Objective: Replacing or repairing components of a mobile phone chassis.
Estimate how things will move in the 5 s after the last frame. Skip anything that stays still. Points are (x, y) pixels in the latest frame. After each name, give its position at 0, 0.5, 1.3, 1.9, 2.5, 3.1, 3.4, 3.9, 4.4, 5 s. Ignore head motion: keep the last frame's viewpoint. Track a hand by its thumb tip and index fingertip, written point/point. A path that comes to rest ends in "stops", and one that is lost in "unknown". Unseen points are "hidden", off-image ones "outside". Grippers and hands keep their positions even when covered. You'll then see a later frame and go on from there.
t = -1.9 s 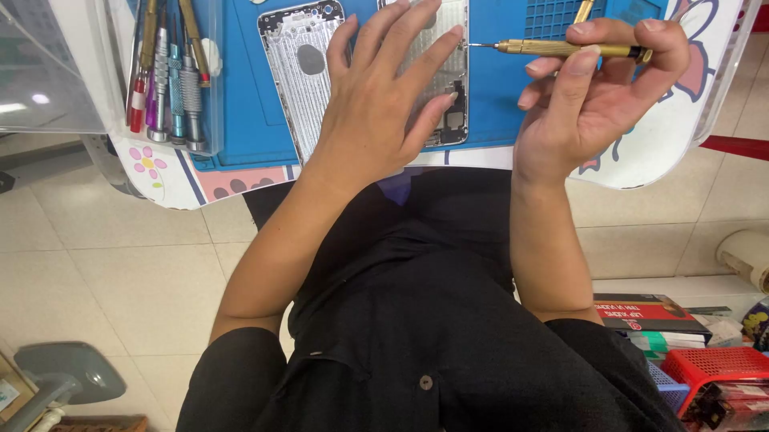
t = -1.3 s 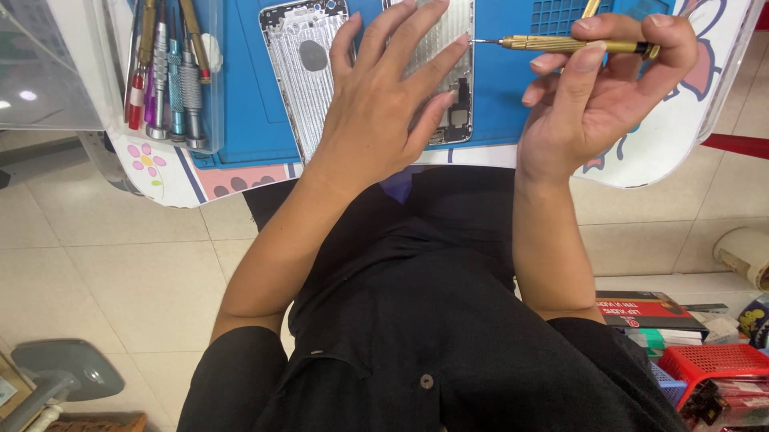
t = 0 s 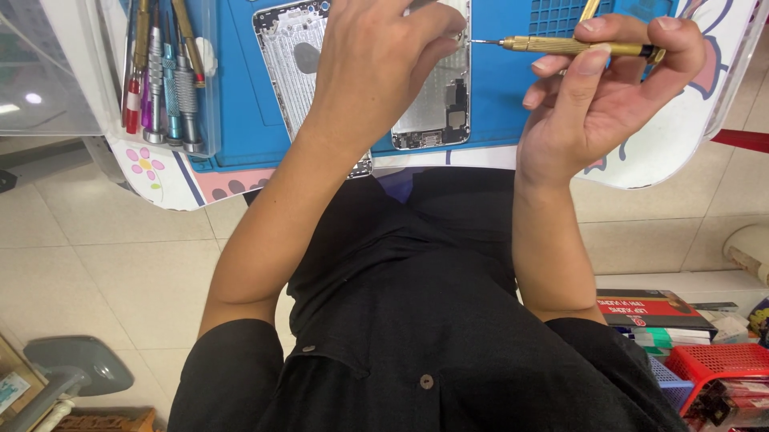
left hand: (450, 45)/(444, 35) (452, 38)/(443, 38) (435, 61)/(442, 34) (411, 79)/(452, 44) (419, 79)/(451, 38) (416, 83)/(454, 43) (428, 80)/(447, 50) (447, 47)/(446, 32) (458, 44)/(448, 42) (458, 49)/(457, 34)

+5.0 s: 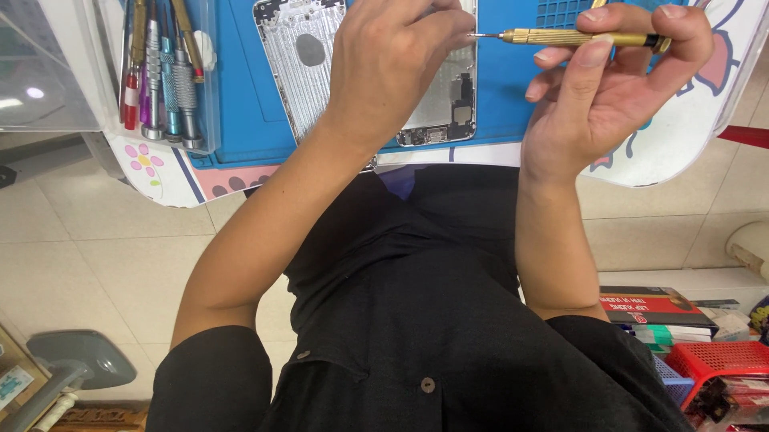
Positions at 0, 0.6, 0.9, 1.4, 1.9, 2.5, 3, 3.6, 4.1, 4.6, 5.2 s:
brass precision screwdriver: (573, 37) (577, 39) (564, 52) (436, 155) (470, 148) (555, 127) (573, 111) (571, 116) (558, 159) (557, 201) (547, 203)
large silver phone chassis with components: (445, 70) (445, 70) (445, 70) (445, 70) (445, 70) (445, 70) (422, 34) (445, 30) (403, 153) (355, 237) (360, 227)
left hand: (465, 40)/(464, 24) (445, 73)/(453, 40) (418, 80)/(419, 57) (427, 171)/(432, 147) (414, 207)/(418, 178) (427, 222)/(394, 126) (441, 199)/(414, 117) (435, 116)/(458, 123) (407, 227)/(414, 228) (361, 231)/(336, 194) (375, 221)/(366, 180)
right hand: (598, 43)/(651, 20) (601, 44)/(656, 21) (590, 58)/(632, 47) (457, 165)/(499, 159) (465, 167)/(448, 143) (498, 132)/(527, 131) (510, 111)/(549, 108) (513, 119)/(546, 114) (500, 166)/(522, 167) (494, 210)/(516, 212) (484, 213)/(508, 215)

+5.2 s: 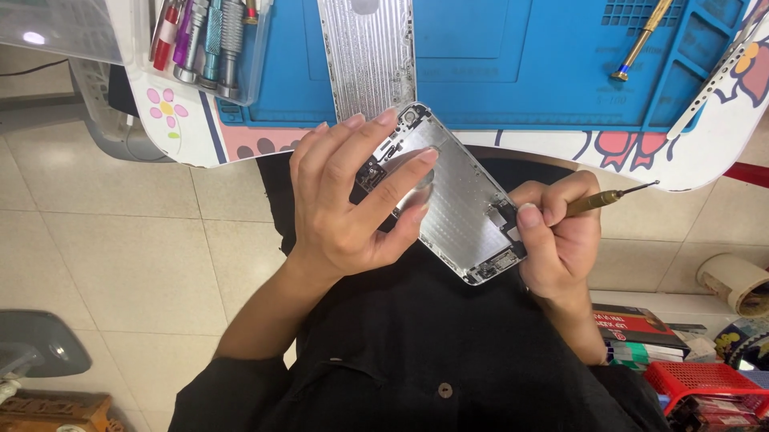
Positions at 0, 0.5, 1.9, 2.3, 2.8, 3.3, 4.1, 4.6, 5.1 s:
brass precision screwdriver: (590, 203) (572, 203) (557, 196) (561, 194) (559, 193) (552, 194) stops
large silver phone chassis with components: (445, 196) (429, 201) (438, 202) (437, 198) (436, 197) (434, 200) (432, 198) (429, 192) (429, 191)
left hand: (425, 204)/(430, 160) (413, 191)/(413, 156) (419, 192)/(444, 172) (420, 183)/(446, 164) (413, 185)/(449, 167) (417, 192)/(440, 173) (412, 188)/(435, 174) (409, 181)/(439, 162) (405, 180)/(443, 163)
right hand: (525, 209)/(548, 212) (512, 210)/(536, 212) (501, 205)/(524, 207) (501, 202)/(526, 205) (501, 202)/(523, 203) (496, 205)/(520, 204) (492, 204)/(516, 203) stops

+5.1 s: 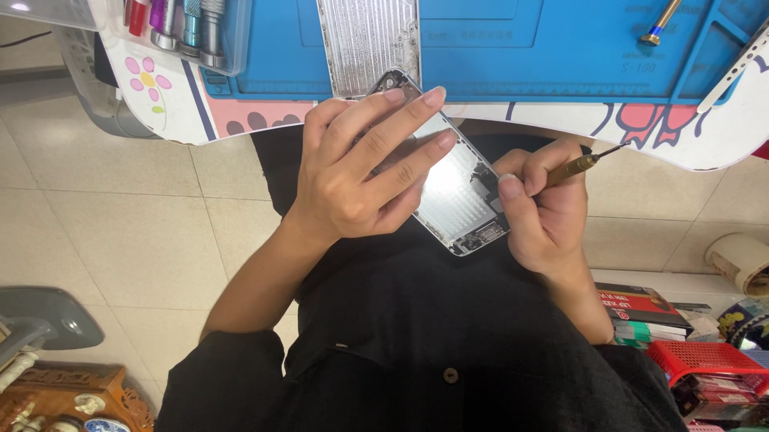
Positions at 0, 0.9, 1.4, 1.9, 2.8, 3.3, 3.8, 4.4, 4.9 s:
brass precision screwdriver: (568, 169) (566, 153) (563, 155) (563, 158) (562, 156) (560, 158) (523, 166) (550, 187) (553, 252)
large silver phone chassis with components: (435, 169) (437, 178) (435, 178) (434, 180) (433, 179) (416, 180) (387, 173) (385, 195) (393, 218)
left hand: (409, 157)/(452, 138) (425, 174)/(450, 142) (419, 168)/(449, 143) (415, 166)/(448, 148) (415, 165)/(445, 146) (359, 177)/(337, 74) (301, 151)/(373, 75) (294, 146)/(413, 107) (317, 185)/(448, 132)
right hand: (505, 180)/(529, 181) (506, 176)/(528, 181) (503, 176)/(526, 183) (502, 179)/(525, 183) (501, 179)/(526, 183) (499, 184)/(523, 188) (503, 185)/(498, 187) (537, 214)/(545, 201) (553, 282)/(529, 235)

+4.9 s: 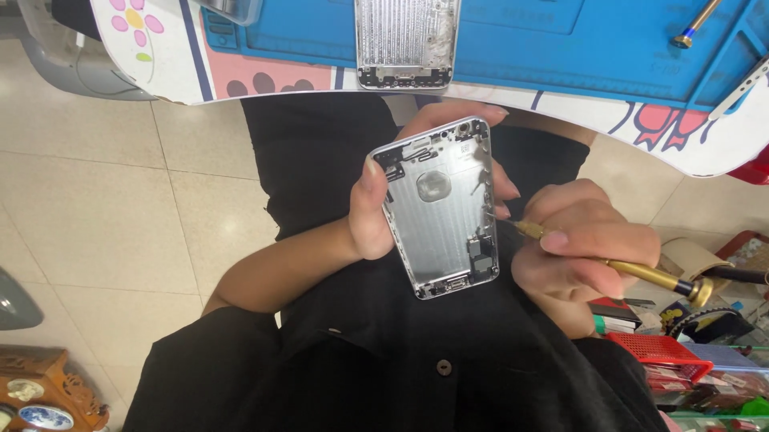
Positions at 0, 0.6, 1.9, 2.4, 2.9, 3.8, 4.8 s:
brass precision screwdriver: (597, 256) (583, 284) (578, 278) (561, 247) (534, 220) hidden (521, 210)
left hand: (365, 165)/(497, 118) (370, 161)/(498, 116) (373, 169)/(500, 122) (371, 147)/(482, 103) (403, 142)/(490, 131) (410, 139)/(488, 125) (417, 140)/(488, 130)
right hand: (598, 287)/(567, 236) (547, 293)/(536, 245) (538, 274)/(542, 244) (514, 235)/(513, 208) (505, 223)/(547, 221) (497, 216)/(503, 193) (500, 215)/(509, 188)

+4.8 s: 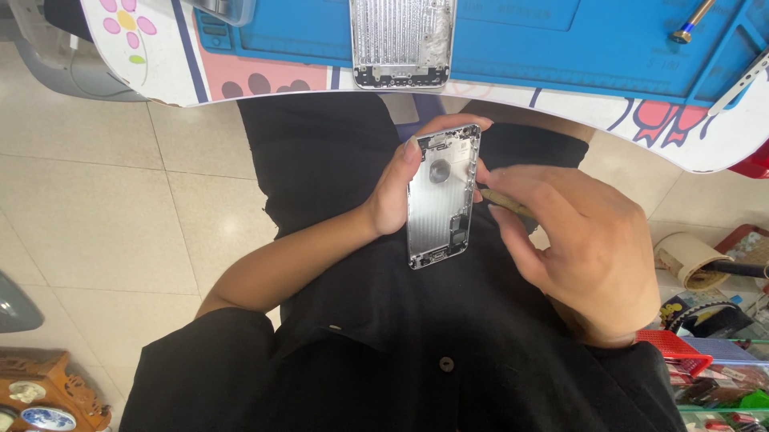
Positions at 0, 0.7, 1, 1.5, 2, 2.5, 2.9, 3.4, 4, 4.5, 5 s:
brass precision screwdriver: (514, 206) (556, 239) (591, 225) (541, 158) (535, 147) (559, 136) (596, 129) (606, 146) (634, 138) (618, 150) (546, 204)
large silver phone chassis with components: (442, 197) (428, 198) (436, 205) (459, 226) (460, 169) (470, 138) (510, 108) (525, 108) (544, 96) (537, 96) (453, 159)
smaller ribbed silver phone chassis: (402, 24) (402, 24) (402, 24) (402, 24) (402, 24) (402, 24) (402, 24) (402, 24) outside outside outside
left hand: (410, 140)/(481, 129) (369, 139)/(472, 124) (377, 145)/(484, 130) (428, 147)/(513, 151) (364, 95)/(476, 40) (398, 71)/(455, 65) (465, 136)/(474, 112) (455, 73)/(450, 37) (437, 98)/(442, 103) (406, 103)/(410, 70) (373, 96)/(506, 98)
right hand: (494, 212)/(501, 185) (525, 233)/(545, 209) (581, 212)/(608, 188) (548, 164)/(560, 121) (523, 163)/(518, 176) (520, 154)/(529, 152) (556, 132)/(559, 134) (561, 150)/(567, 148) (584, 140)/(595, 142) (568, 150)/(585, 152) (494, 216)/(516, 211)

